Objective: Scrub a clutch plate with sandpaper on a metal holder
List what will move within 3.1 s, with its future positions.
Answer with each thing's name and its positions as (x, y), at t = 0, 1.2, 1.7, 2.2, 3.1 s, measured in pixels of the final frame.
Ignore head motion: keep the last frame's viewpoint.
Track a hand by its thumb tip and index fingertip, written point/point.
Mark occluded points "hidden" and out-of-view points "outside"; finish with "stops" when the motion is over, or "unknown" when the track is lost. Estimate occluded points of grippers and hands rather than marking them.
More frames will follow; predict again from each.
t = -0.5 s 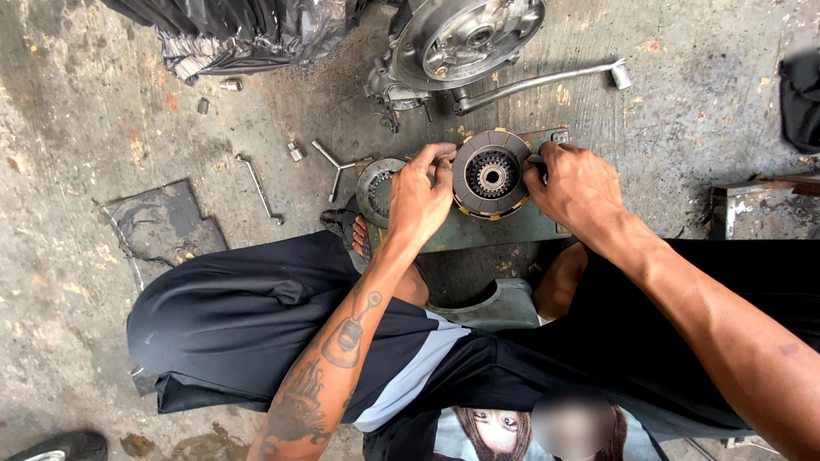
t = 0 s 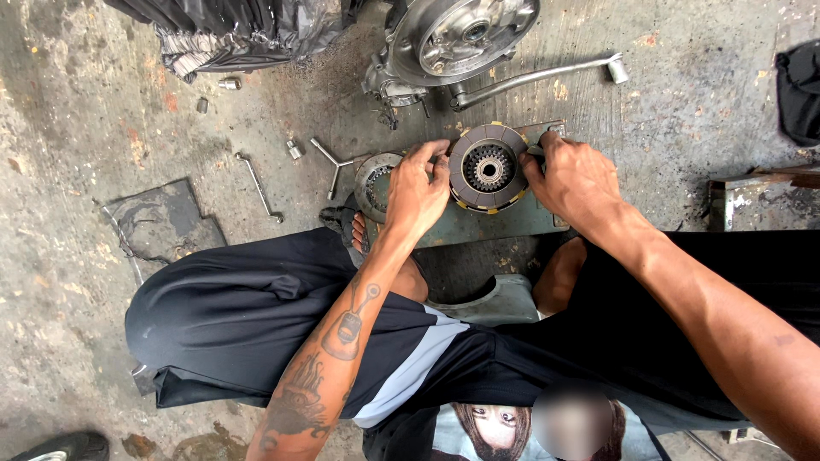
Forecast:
ring-shaped clutch friction plate: (488, 166) (487, 168) (483, 164) (486, 167) (499, 204)
left hand: (442, 164)/(451, 149) (440, 163)/(444, 163) (442, 157)/(448, 169) (449, 145)/(453, 163) (459, 198)/(463, 183)
right hand: (532, 165)/(546, 162) (525, 150)/(545, 167) (522, 140)/(534, 165) (521, 152)/(542, 169) (542, 199)/(544, 200)

